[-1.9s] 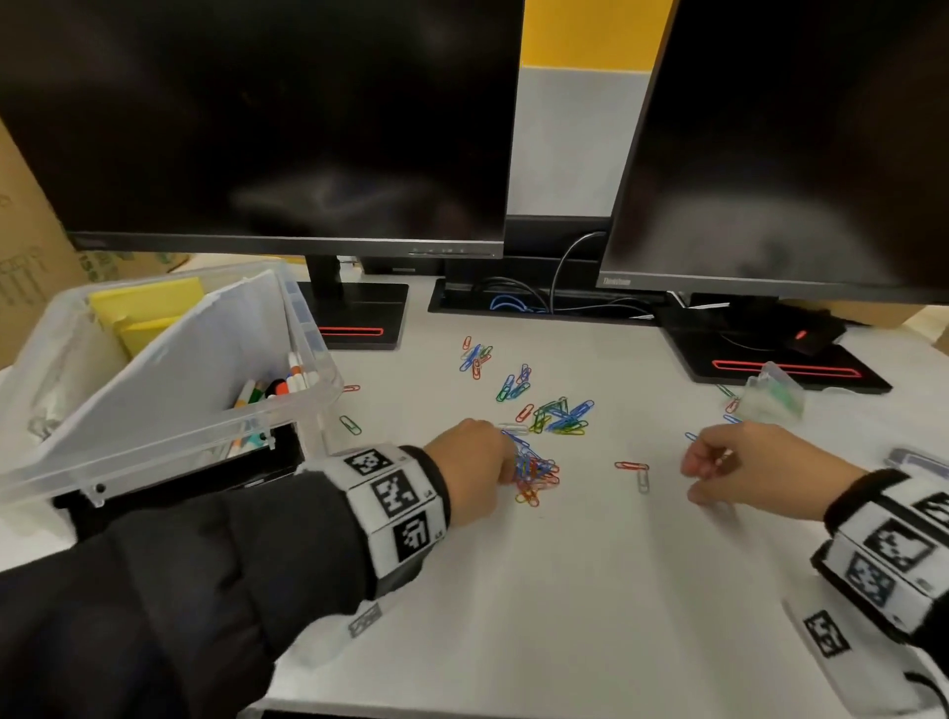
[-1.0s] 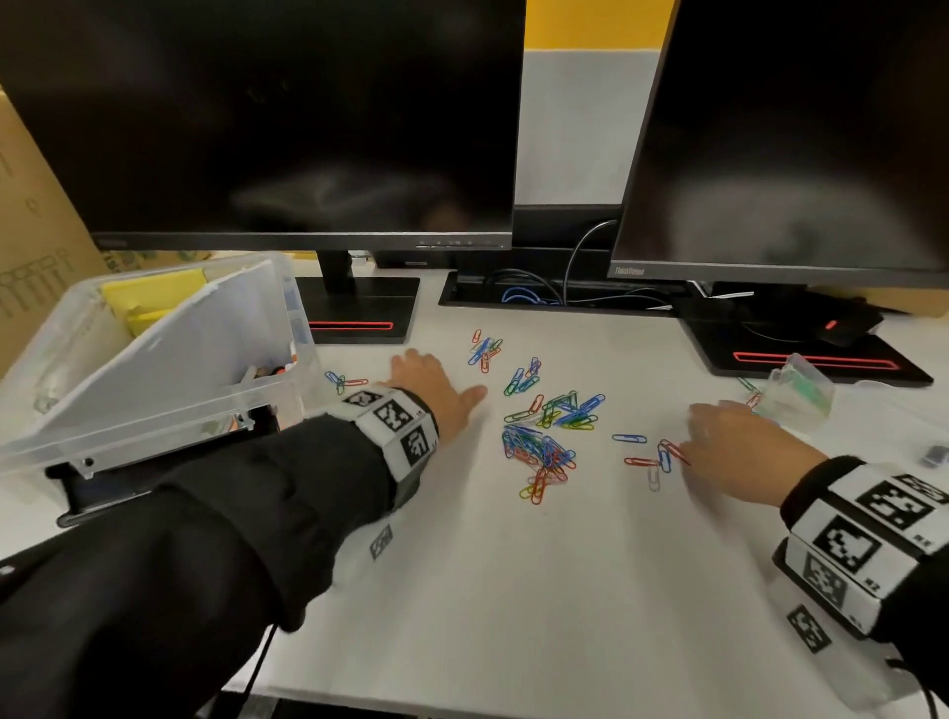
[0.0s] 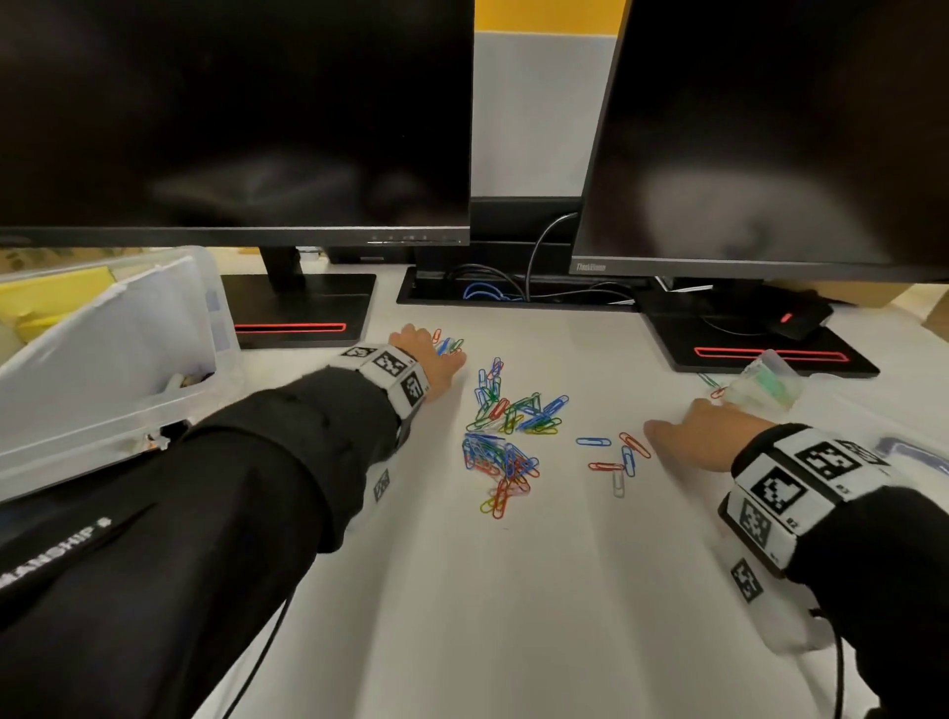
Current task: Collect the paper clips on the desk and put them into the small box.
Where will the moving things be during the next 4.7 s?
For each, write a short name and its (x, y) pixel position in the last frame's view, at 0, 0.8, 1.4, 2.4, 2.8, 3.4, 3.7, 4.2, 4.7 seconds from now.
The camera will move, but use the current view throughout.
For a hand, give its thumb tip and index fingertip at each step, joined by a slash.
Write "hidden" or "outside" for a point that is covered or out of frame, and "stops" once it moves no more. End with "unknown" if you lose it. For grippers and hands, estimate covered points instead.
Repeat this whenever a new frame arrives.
small clear plastic box with hinged lid: (764, 387) (722, 367) (693, 353) (524, 344) (530, 358) (537, 346) (567, 381) (629, 354) (622, 363)
bunch of colored paper clips: (506, 437) (509, 439) (524, 453) (522, 451) (522, 451) (524, 452) (525, 455) (533, 465) (584, 497)
left hand: (461, 356)/(426, 336) (532, 355)/(525, 346) (556, 366)/(555, 359) (498, 311)/(492, 311) (513, 313)/(504, 317) (517, 301)/(511, 306) (551, 334)/(551, 341) (599, 419)/(595, 404) (614, 542)/(639, 512)
right hand: (652, 414)/(691, 415) (709, 402)/(731, 372) (695, 369)/(723, 335) (671, 390)/(705, 375) (636, 428)/(616, 388) (590, 419)/(573, 422) (584, 343)/(577, 348) (675, 348)/(661, 293) (669, 347)/(642, 322)

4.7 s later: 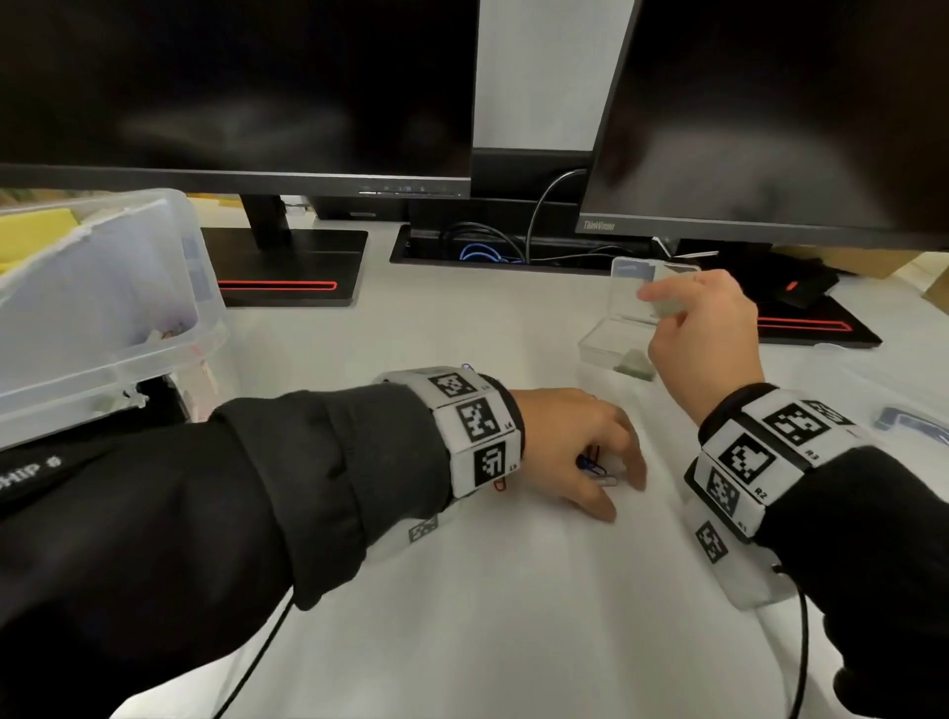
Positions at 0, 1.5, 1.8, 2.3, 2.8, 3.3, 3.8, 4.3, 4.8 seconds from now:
small clear plastic box with hinged lid: (630, 326) (566, 378) (558, 376) (563, 379) (570, 380) (573, 366) (605, 341) (609, 337) (584, 353)
bunch of colored paper clips: (590, 463) (552, 339) (549, 395) (555, 397) (571, 399) (564, 381) (594, 360) (597, 354) (574, 376)
left hand: (618, 507)/(643, 478) (561, 351)/(575, 329) (545, 336)/(547, 312) (565, 357)/(583, 355) (586, 375)/(594, 367) (539, 345)/(546, 341) (540, 422)/(525, 359) (517, 430)/(529, 414) (477, 462)/(499, 444)
right hand: (680, 310)/(652, 284) (584, 367)/(562, 314) (579, 370)/(558, 319) (580, 370)/(566, 318) (580, 374)/(563, 323) (592, 365)/(581, 314) (638, 348)/(638, 301) (637, 343)/(639, 296) (615, 358)/(605, 313)

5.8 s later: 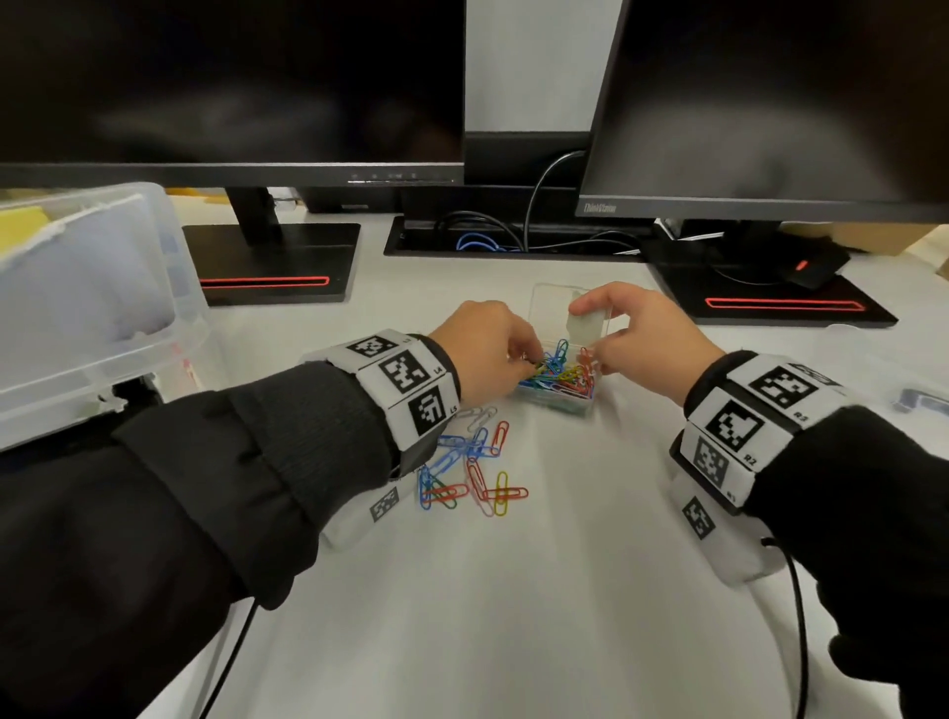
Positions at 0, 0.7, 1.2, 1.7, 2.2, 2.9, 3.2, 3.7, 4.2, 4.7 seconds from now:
small clear plastic box with hinged lid: (562, 356) (555, 354) (558, 339) (582, 322) (592, 313) (557, 347) (550, 363) (539, 384) stops
bunch of colored paper clips: (559, 377) (562, 375) (549, 356) (571, 335) (578, 329) (549, 364) (546, 384) (536, 397) (539, 395) (533, 401)
handful of colored paper clips: (467, 470) (467, 470) (467, 470) (467, 470) (467, 470) (474, 463) (484, 455) (546, 353) (540, 386) hidden
left hand: (533, 355)/(547, 352) (559, 352)/(590, 344) (496, 325)/(512, 320) (433, 367)/(421, 368) (506, 347)/(520, 340) (485, 493)/(513, 435) (481, 452)/(497, 438) (536, 341)/(548, 328) (524, 386)/(517, 360) (525, 362)/(545, 349)
right hand: (586, 350)/(566, 308) (575, 349)/(553, 305) (595, 335)/(578, 290) (618, 316)/(619, 270) (627, 319)/(633, 268) (594, 345)/(574, 293) (577, 359)/(546, 314) (562, 365)/(527, 324) (564, 363)/(531, 323) (566, 374)/(530, 327)

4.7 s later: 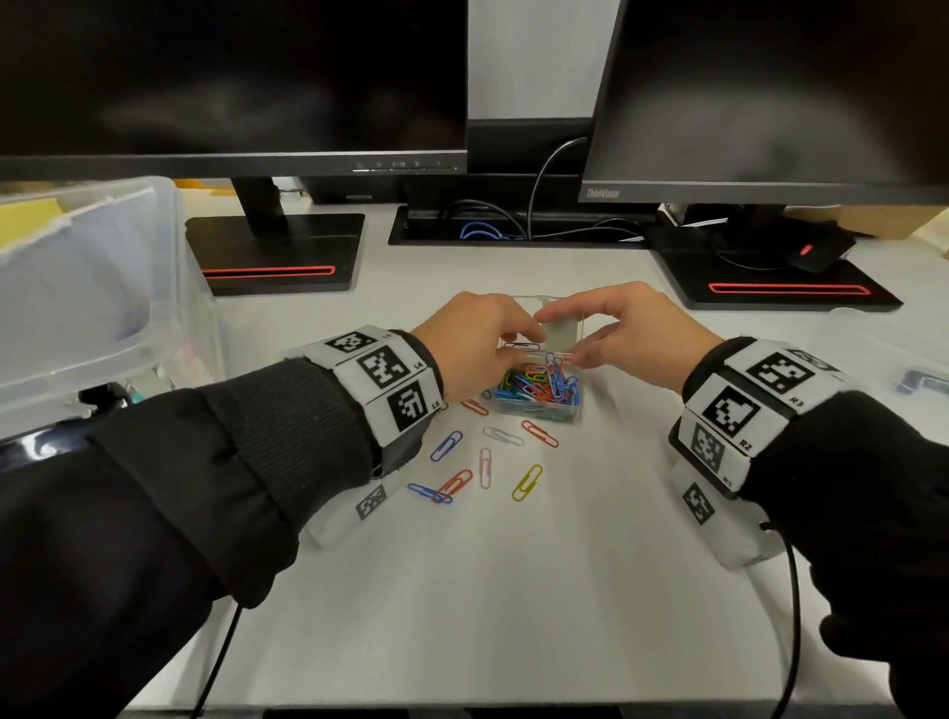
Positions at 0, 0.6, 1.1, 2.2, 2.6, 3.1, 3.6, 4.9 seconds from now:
small clear plastic box with hinged lid: (540, 368) (542, 371) (561, 349) (556, 345) (550, 352) (544, 354) (537, 364) (533, 361)
bunch of colored paper clips: (537, 385) (542, 390) (556, 367) (554, 364) (548, 370) (540, 373) (534, 382) (526, 378)
few colored paper clips: (480, 457) (480, 457) (480, 457) (449, 449) (448, 437) stops
left hand: (529, 347)/(548, 334) (512, 356)/(566, 367) (457, 370)/(488, 380) (494, 441)/(489, 404) (460, 459)/(481, 436) (503, 361)/(515, 351) (534, 337)/(553, 324) (493, 379)/(490, 373)
right hand: (569, 358)/(533, 312) (572, 358)/(536, 313) (598, 337)/(561, 299) (590, 333)/(555, 294) (584, 340)/(548, 303) (575, 356)/(546, 312) (587, 351)/(538, 321) (584, 343)/(541, 323)

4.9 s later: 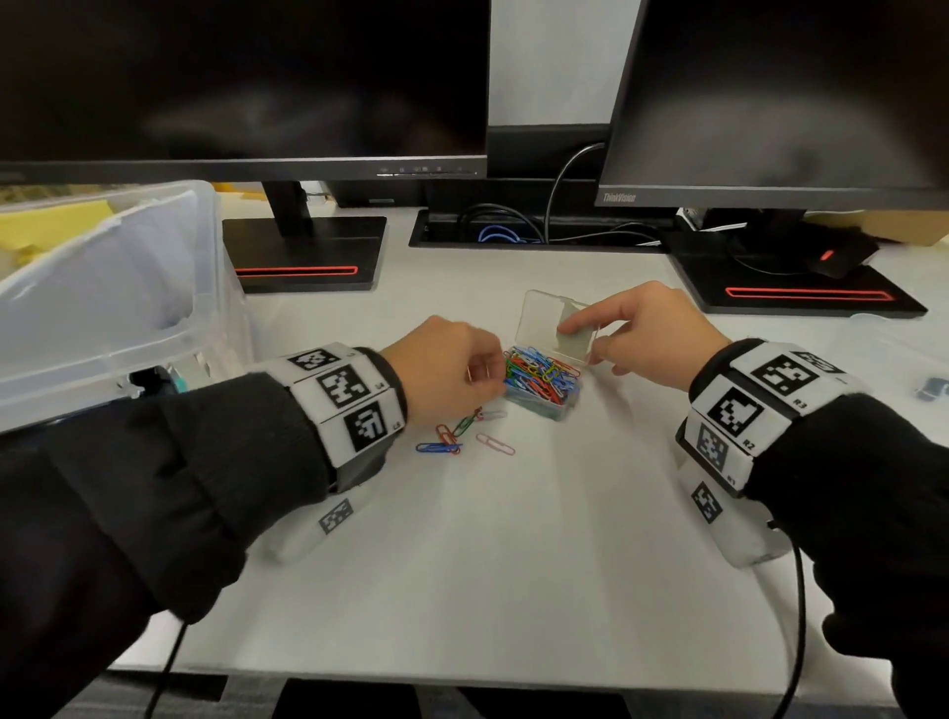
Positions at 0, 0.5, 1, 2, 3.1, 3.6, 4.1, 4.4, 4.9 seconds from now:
few colored paper clips: (461, 433) (473, 429) (462, 431) (489, 458) (491, 443) (516, 470) hidden hidden hidden
red paper clip: hidden hidden hidden (493, 467) (524, 532) (524, 532) (524, 532) (524, 532) (579, 444)
left hand: (508, 376)/(505, 370) (501, 439)/(502, 423) (484, 451)/(495, 450) (481, 452)/(499, 431) (506, 479)/(510, 434) (512, 470)/(514, 462) (544, 346)/(547, 348) (537, 457)/(557, 454) (565, 443)/(560, 436)

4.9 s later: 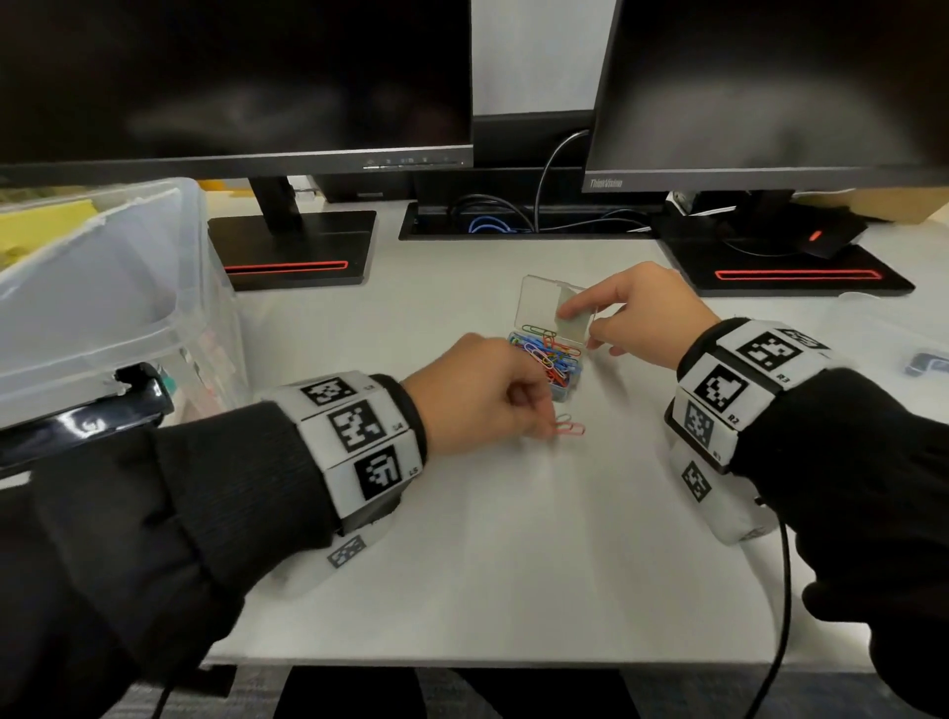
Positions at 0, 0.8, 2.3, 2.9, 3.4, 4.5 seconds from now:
small clear plastic box with hinged lid: (547, 344) (561, 335) (549, 361) (547, 353) (549, 352) (547, 363)
left hand: (555, 428)/(551, 422) (560, 433)/(546, 428) (558, 337)/(570, 338) (517, 293)/(510, 276) (513, 331)/(514, 305) (550, 348)/(539, 343)
right hand: (601, 324)/(554, 310) (596, 325)/(569, 305) (588, 334)/(555, 318) (594, 315)/(586, 300) (582, 369)/(580, 335) (550, 365)/(552, 334)

